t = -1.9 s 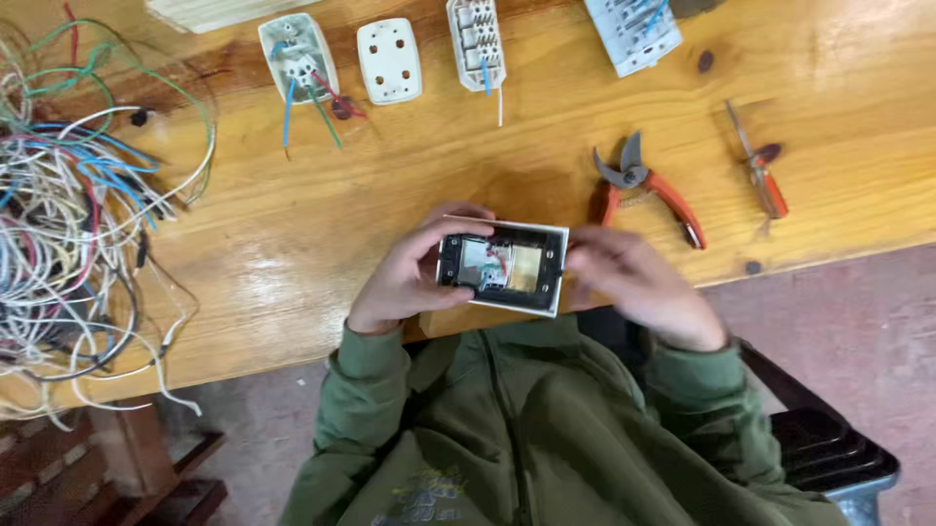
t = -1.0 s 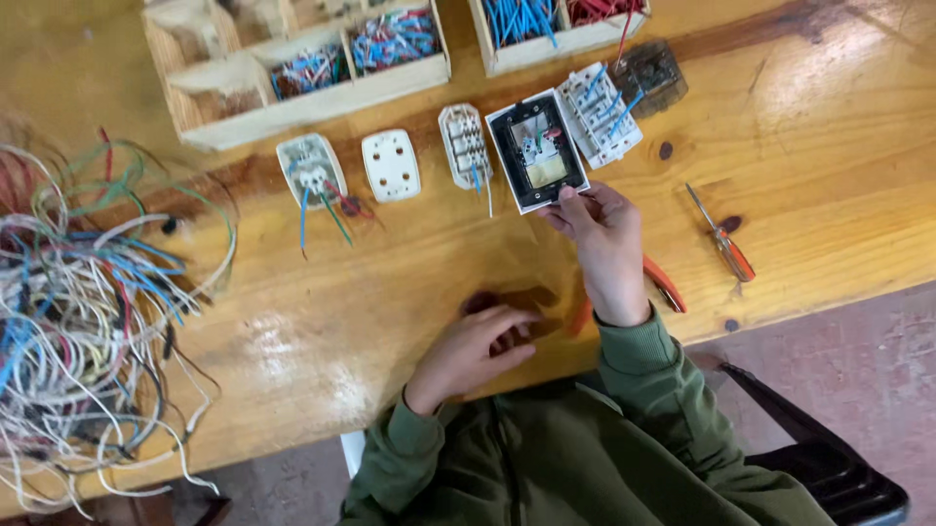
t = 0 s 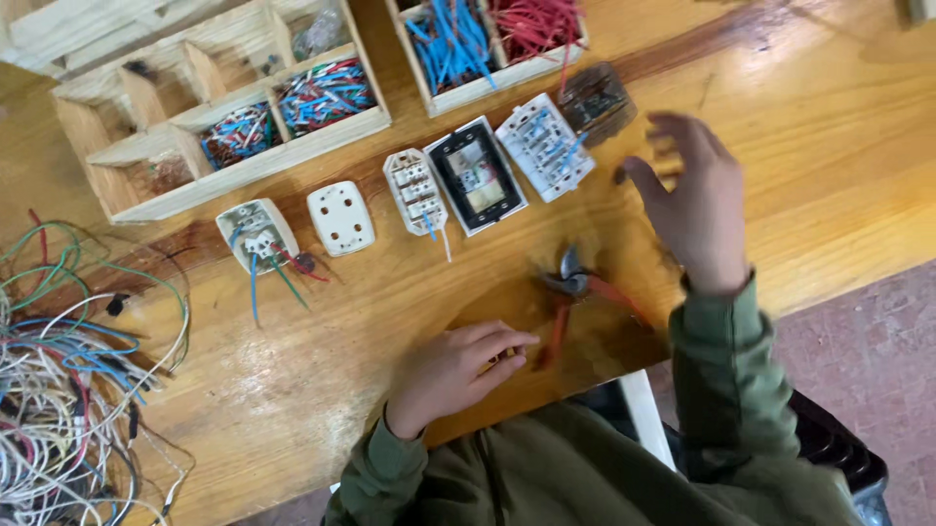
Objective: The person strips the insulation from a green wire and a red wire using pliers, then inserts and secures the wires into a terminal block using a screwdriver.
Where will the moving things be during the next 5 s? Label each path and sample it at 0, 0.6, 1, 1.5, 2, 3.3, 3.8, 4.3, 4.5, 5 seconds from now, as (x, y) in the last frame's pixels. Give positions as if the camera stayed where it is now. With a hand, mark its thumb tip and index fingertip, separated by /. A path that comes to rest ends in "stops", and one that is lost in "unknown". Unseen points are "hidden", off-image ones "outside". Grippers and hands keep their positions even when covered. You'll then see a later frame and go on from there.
translucent brown terminal block: (597, 102) (611, 108) (550, 252) (396, 326) (388, 336) (377, 343) stops
long green wire: (88, 270) (88, 270) (88, 270) (88, 270) (88, 270) hidden outside outside outside (197, 449)
left hand: (519, 353)/(534, 341) (634, 205)/(637, 192) (550, 274)/(532, 237) (384, 368)/(359, 354) (326, 392)/(314, 381) outside outside outside outside (245, 463)/(196, 470)
right hand: (627, 161)/(645, 120) (643, 102)/(628, 73) (566, 275)/(557, 244) (388, 371)/(380, 347) (352, 407)/(348, 387) unknown

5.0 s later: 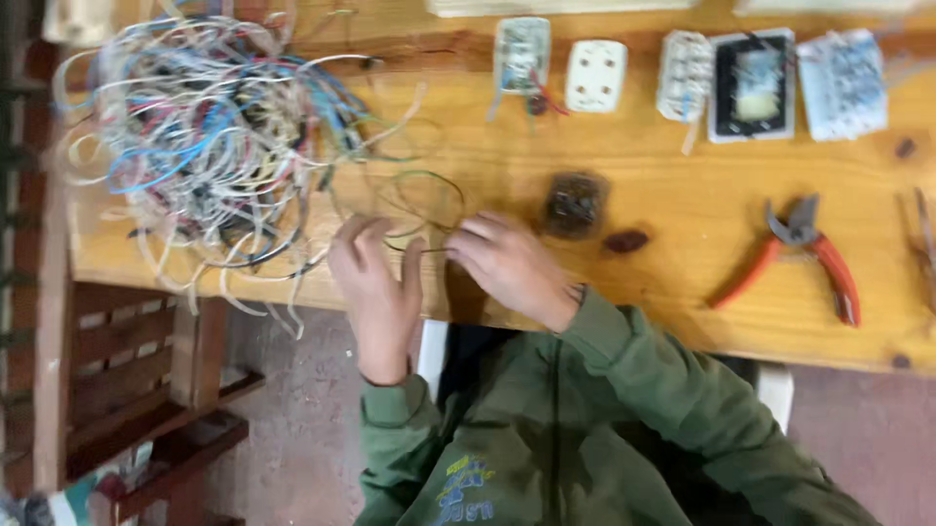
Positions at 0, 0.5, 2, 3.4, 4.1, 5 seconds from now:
orange-handled pliers: (793, 250) (793, 250) (521, 298) (506, 272) (504, 275) (506, 268)
long green wire: (409, 197) (408, 179) (409, 174) (413, 171) (429, 168) (433, 175)
left hand: (425, 240)/(391, 221) (460, 234)/(468, 236) (468, 233)/(467, 226) (467, 233)/(471, 240) (465, 248)/(483, 193) (470, 224)/(464, 243)
right hand: (448, 252)/(449, 250) (654, 251)/(760, 176) (509, 339)/(513, 310) (502, 302)/(502, 281) (508, 312)/(506, 294) (500, 300)/(505, 291)

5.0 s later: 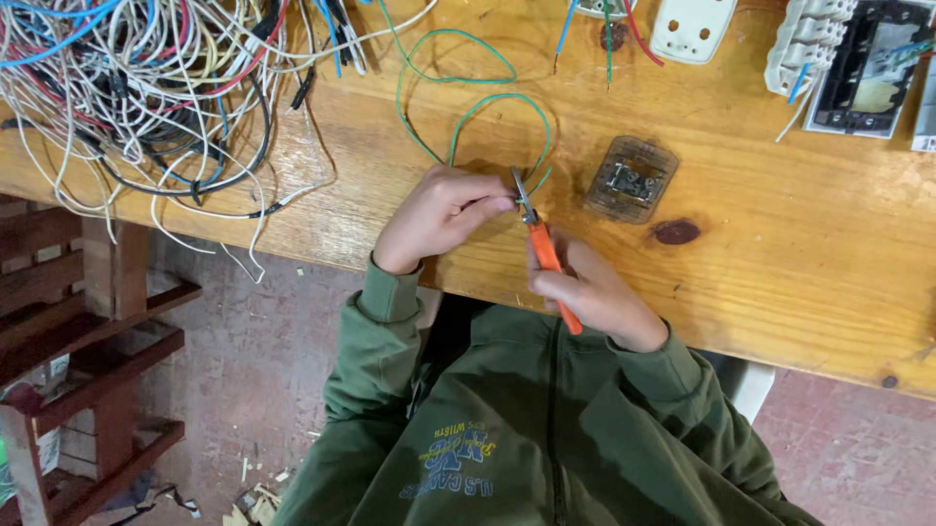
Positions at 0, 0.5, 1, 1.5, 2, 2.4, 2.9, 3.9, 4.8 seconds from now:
orange-handled pliers: (543, 247) (543, 250) (547, 251) (542, 254) (544, 254) (541, 252) (540, 257) (551, 246) (613, 209)
long green wire: (465, 111) (469, 114) (468, 111) (467, 112) (465, 110) (466, 107) (466, 107) (461, 83) (446, 58)
left hand: (515, 193)/(502, 215) (509, 206)/(498, 225) (512, 209)/(511, 225) (510, 213)/(510, 232) (512, 211)/(514, 230) (511, 217)/(509, 230) (511, 219)/(497, 232) (530, 202)/(512, 218) (506, 174)/(513, 190)
right hand: (529, 284)/(532, 272) (536, 284)/(533, 272) (541, 289)/(541, 281) (538, 285)/(534, 277) (537, 288)/(527, 281) (530, 287)/(526, 275) (522, 291)/(529, 291) (523, 244)/(535, 293) (540, 208)/(592, 209)

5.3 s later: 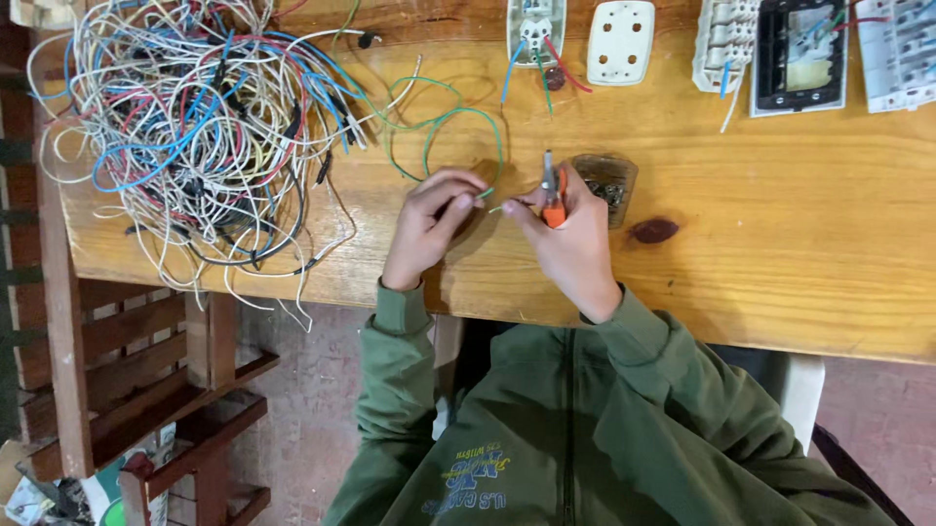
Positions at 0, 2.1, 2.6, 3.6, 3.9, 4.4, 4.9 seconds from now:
translucent brown terminal block: (604, 188) (604, 188) (604, 188) (567, 193) (525, 182) stops
orange-handled pliers: (554, 205) hidden (789, 251) (813, 245) (747, 246) (751, 256) (709, 263)
long green wire: (436, 123) (178, 56) stops
short green wire piece: (499, 209) hidden (694, 244) (697, 242) (655, 248) (630, 228) (641, 245)
left hand: (471, 192)/(484, 203) (319, 155)/(315, 128) (691, 255)/(699, 266) (592, 199)/(570, 162) (621, 226)/(626, 205) (633, 222)/(637, 222) (646, 243)/(644, 242)

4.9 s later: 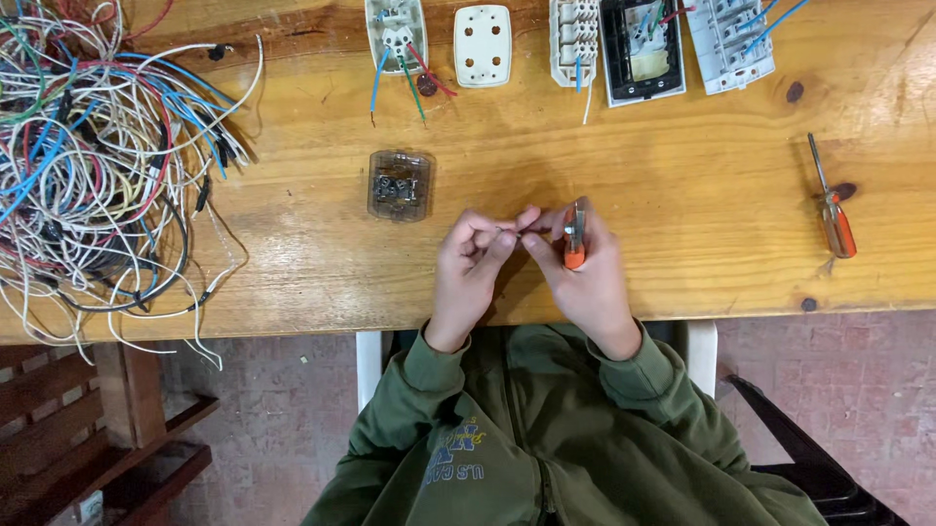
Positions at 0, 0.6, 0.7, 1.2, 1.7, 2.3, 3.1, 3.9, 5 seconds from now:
orange-handled pliers: (575, 241) (564, 238) (566, 234) (563, 252) (592, 257) (582, 280) (588, 286) (544, 268) (534, 273)
short green wire piece: (513, 232) (520, 227) (522, 225) (498, 217) (484, 225) (491, 244) (500, 255) (485, 219) (492, 236)
left hand: (516, 229)/(515, 229) (523, 231)/(523, 229) (515, 226)/(520, 223) (492, 222)/(502, 218) (478, 221)/(481, 219) (500, 242)/(496, 236) (510, 255)/(503, 250) (482, 217)/(488, 216) (499, 228)/(507, 237)
right hand: (525, 234)/(553, 240) (536, 234)/(557, 227) (539, 234)/(563, 228) (539, 265)/(564, 254) (536, 262)/(560, 251) (513, 258)/(556, 259) (523, 259)/(559, 264) (527, 283)/(543, 255) (522, 292)/(530, 274)

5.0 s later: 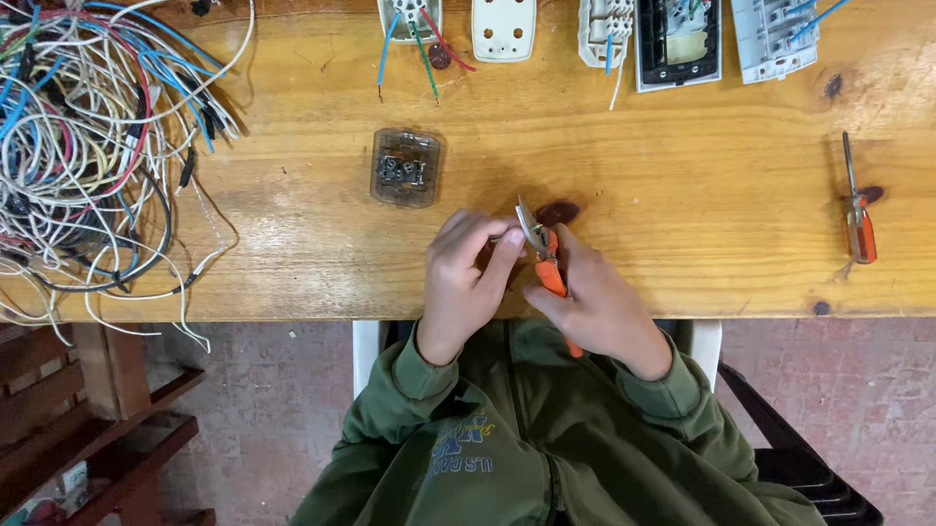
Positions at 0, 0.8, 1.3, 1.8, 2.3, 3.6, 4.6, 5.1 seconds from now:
left hand: (519, 226)/(526, 235) (515, 232)/(519, 255) (510, 229)/(512, 262) (519, 232)/(519, 233) (515, 240)/(522, 241) (514, 238)/(511, 268) (513, 244)/(520, 262) (517, 241)/(521, 249)
right hand: (535, 290)/(544, 271) (522, 291)/(534, 275) (518, 296)/(533, 282) (526, 304)/(534, 298) (533, 300)/(540, 292) (523, 300)/(535, 291) (531, 307)/(539, 298) (520, 292)/(534, 289)

